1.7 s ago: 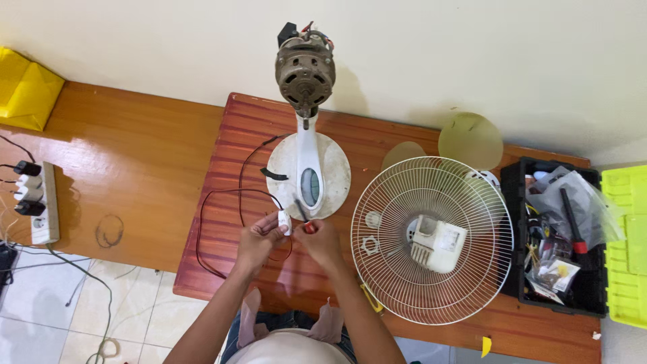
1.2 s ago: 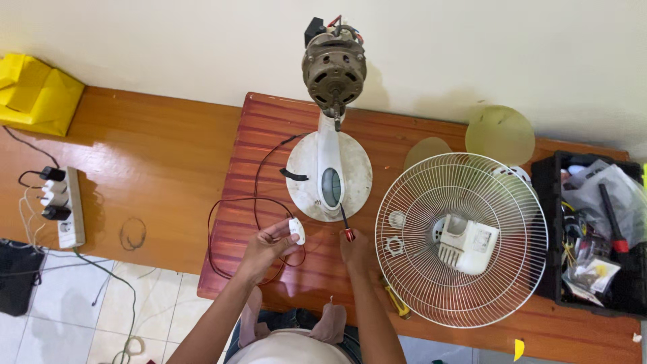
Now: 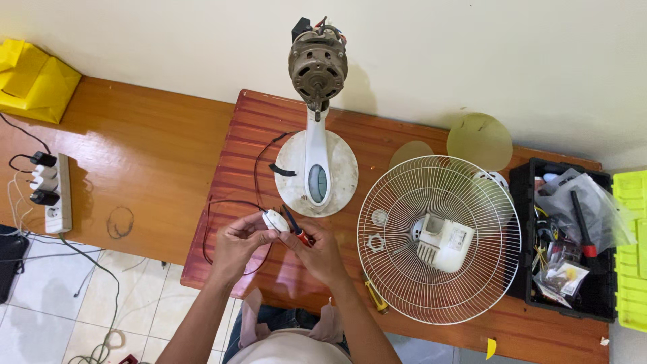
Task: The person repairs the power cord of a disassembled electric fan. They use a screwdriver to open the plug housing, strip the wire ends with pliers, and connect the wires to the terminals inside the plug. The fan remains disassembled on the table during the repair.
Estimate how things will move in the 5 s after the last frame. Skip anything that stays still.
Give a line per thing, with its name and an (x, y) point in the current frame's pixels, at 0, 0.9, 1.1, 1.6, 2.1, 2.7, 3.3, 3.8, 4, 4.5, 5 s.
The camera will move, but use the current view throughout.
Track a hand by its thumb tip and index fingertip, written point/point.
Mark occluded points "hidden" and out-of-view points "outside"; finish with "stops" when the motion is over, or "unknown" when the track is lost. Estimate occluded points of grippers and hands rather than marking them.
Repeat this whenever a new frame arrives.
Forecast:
red-handled screwdriver: (298, 232) (302, 228) (308, 226) (323, 238) (330, 227) (285, 242) (287, 244) (280, 255) (287, 254) stops
white oval switch housing: (274, 222) (266, 224) (262, 227) (250, 230) (241, 233) (244, 233) (244, 235) (235, 245) (240, 241) stops
small white oval cover: (279, 220) (282, 213) (287, 210) (314, 233) (316, 230) stops
red and black power cord: (210, 205) (222, 194) (220, 195) (197, 204) (199, 204) (193, 210) (192, 211) (184, 216) (191, 216) stops
left hand: (269, 232)/(268, 216) (261, 230)/(266, 209) (258, 232)/(263, 210) (246, 235)/(248, 222) (237, 237)/(241, 229) (242, 242)/(240, 227) (236, 247)/(223, 223) (239, 249)/(219, 226) (236, 245)/(223, 223) (231, 242)/(227, 226) (242, 252)/(224, 226)
right hand: (281, 235)/(281, 228) (290, 230)/(285, 236) (298, 227)/(293, 239) (316, 241)/(322, 245) (317, 223)/(317, 223) (253, 249)/(258, 229) (258, 248)/(264, 245) (248, 258)/(251, 248) (254, 258)/(258, 238) (252, 260)/(257, 235) (252, 258)/(257, 241)

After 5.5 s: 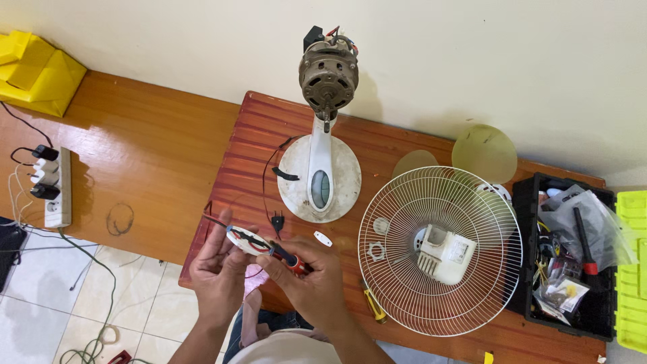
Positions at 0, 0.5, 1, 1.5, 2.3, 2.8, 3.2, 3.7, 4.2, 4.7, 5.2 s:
red-handled screwdriver: (293, 261) (278, 262) (270, 265) (271, 264) (274, 259) (273, 265) (271, 273) (265, 297) (277, 290) (271, 299) (289, 280)
white oval switch housing: (249, 242) (238, 246) (237, 261) (240, 262) (243, 263) (234, 264) (235, 259) (233, 264) (234, 265) (235, 260) (245, 254)
red and black power cord: (204, 214) (193, 215) (194, 213) (192, 214) (192, 214) (194, 222) (185, 243) (161, 260) (160, 266) (167, 257) (175, 250)
left hand: (244, 253)/(229, 218) (237, 259)/(231, 225) (229, 267)/(237, 236) (230, 267)/(239, 239) (238, 269)/(243, 236) (230, 274)/(229, 238) (228, 272)/(233, 247) (225, 277)/(211, 262) (225, 285)/(211, 267) (203, 272)/(214, 260) (223, 264)/(225, 254)
right hand: (260, 263)/(266, 245) (249, 266)/(256, 247) (248, 270)/(244, 249) (252, 270)/(240, 246) (257, 264)/(250, 245) (246, 271)/(245, 251) (250, 286)/(242, 261) (239, 302)/(238, 277) (247, 294)/(248, 273) (252, 290)/(248, 274) (252, 280)/(255, 261)

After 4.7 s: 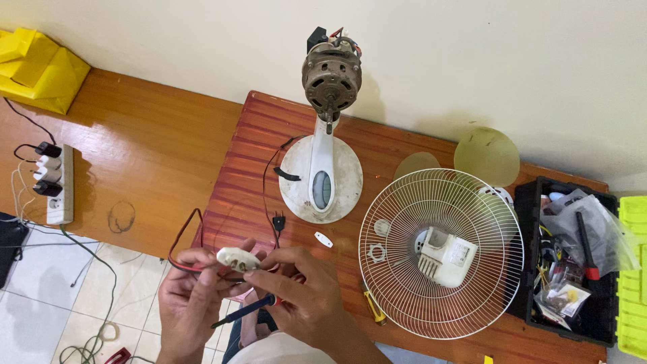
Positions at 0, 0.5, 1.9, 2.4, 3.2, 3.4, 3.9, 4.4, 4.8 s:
red-handled screwdriver: (273, 299) (291, 281) (300, 264) (291, 265) (287, 262) (289, 261) (287, 268) stops
white oval switch housing: (238, 260) (247, 254) (236, 230) (231, 229) (235, 219) (235, 218) (234, 225) stops
red and black power cord: (170, 256) (178, 249) (155, 254) (150, 251) (157, 260) (156, 263) (151, 266) stops
left hand: (205, 272)/(216, 260) (225, 264)/(228, 253) (225, 242)/(224, 238) (218, 238)/(217, 232) (233, 230)/(221, 223) (233, 228)/(221, 220) (235, 234)/(219, 232) (232, 240)/(215, 238) (235, 243)/(217, 242)
right hand: (254, 290)/(250, 274) (254, 280)/(257, 261) (309, 263)/(299, 259) (294, 281)/(298, 255) (287, 275)/(293, 250) (289, 275)/(292, 247) (291, 276)/(297, 254) (286, 288)/(301, 267) (294, 280)/(296, 271)

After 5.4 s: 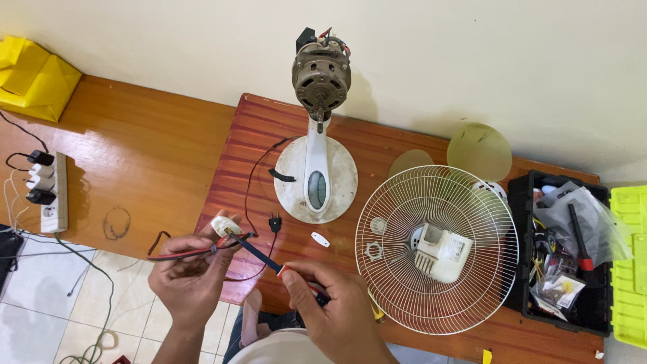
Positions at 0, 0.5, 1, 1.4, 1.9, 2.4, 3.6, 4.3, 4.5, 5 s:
red-handled screwdriver: (281, 270) (292, 268) (272, 265) (265, 259) (269, 257) (258, 277) (257, 255) (281, 274) (279, 297) (282, 290)
white oval switch housing: (226, 227) (226, 238) (243, 248) (238, 242) (227, 247) (226, 244) (235, 243) (212, 245) (207, 245) (213, 245)
red and black power cord: (149, 256) (148, 256) (156, 267) (161, 253) (169, 240) (160, 246) (151, 285) (127, 282) (122, 283) (127, 293)
left hand: (229, 247)/(211, 240) (226, 256)/(205, 249) (239, 270)/(220, 264) (237, 266)/(217, 254) (228, 265)/(204, 253) (224, 267)/(204, 246) (232, 261)/(223, 243) (204, 260)/(194, 250) (201, 262)/(188, 252) (212, 260)/(200, 254)
right hand: (288, 278)/(287, 271) (298, 280)/(290, 261) (254, 270)/(258, 247) (247, 266)/(254, 245) (252, 266)/(251, 250) (247, 282)/(244, 259) (245, 264)/(254, 248) (285, 295)/(289, 261) (288, 315)/(286, 278) (288, 306)/(289, 274)

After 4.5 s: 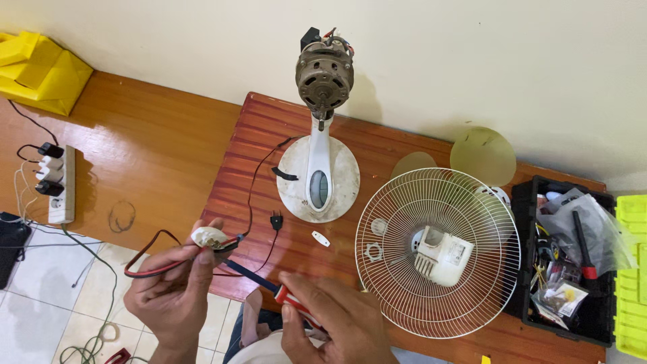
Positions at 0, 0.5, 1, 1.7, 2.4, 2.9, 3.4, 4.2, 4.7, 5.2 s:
red-handled screwdriver: (280, 292) (284, 285) (278, 277) (290, 271) (264, 262) (256, 278) (257, 266) (254, 266) (254, 273) (258, 273)
white oval switch housing: (210, 239) (217, 238) (216, 236) (213, 239) (230, 240) (245, 238) (256, 237) (254, 245) (257, 251) (262, 246)
red and black power cord: (126, 272) (131, 282) (124, 277) (143, 247) (156, 262) (176, 252) (188, 244) (203, 229) (209, 229) (221, 222)
left hand: (204, 255)/(192, 244) (215, 253)/(204, 247) (211, 248)/(197, 242) (198, 250)/(195, 241) (210, 274)/(211, 263) (225, 274)/(225, 257) (241, 266)/(245, 250) (230, 262)/(243, 253) (235, 271)/(243, 269) (240, 265)/(244, 263)
right hand: (288, 310)/(287, 274) (289, 301)/(291, 270) (288, 305)/(276, 273) (293, 289)/(292, 261) (242, 271)/(257, 249) (240, 287)/(243, 252) (248, 280)/(253, 252) (242, 275)/(247, 256) (242, 289)/(252, 269) (253, 287)/(254, 263)

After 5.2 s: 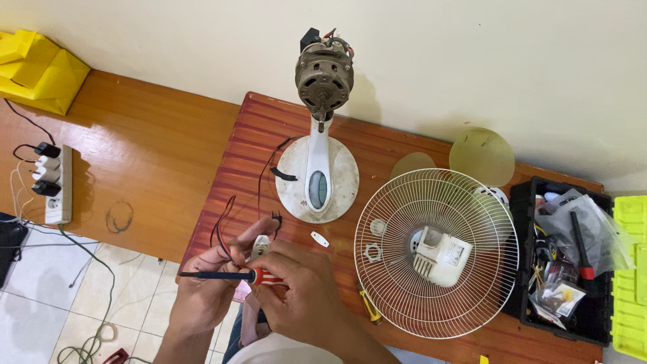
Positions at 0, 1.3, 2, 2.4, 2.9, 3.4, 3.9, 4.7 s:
red-handled screwdriver: (255, 276) (282, 269) (320, 241) (288, 252) (336, 243) (330, 241) stops
white oval switch housing: (260, 248) (269, 248) (272, 254) (269, 255) (272, 235) (279, 224) (292, 207) (306, 205)
red and black power cord: (218, 224) (228, 212) (229, 214) (223, 213) (229, 202) (249, 196) (279, 191) (300, 202)
left hand: (238, 268)/(241, 266) (252, 264)/(265, 259) (267, 264)/(266, 256) (274, 261)/(274, 248) (268, 238)/(264, 232) (266, 227)/(264, 224) (280, 207)/(278, 207) (294, 205)/(292, 204)
right hand: (250, 290)/(251, 266) (278, 278)/(274, 258) (297, 249)/(293, 251) (284, 260)/(290, 245) (320, 245)/(323, 249) (322, 251)/(334, 231) (440, 248)/(441, 242) (507, 247)/(520, 243)

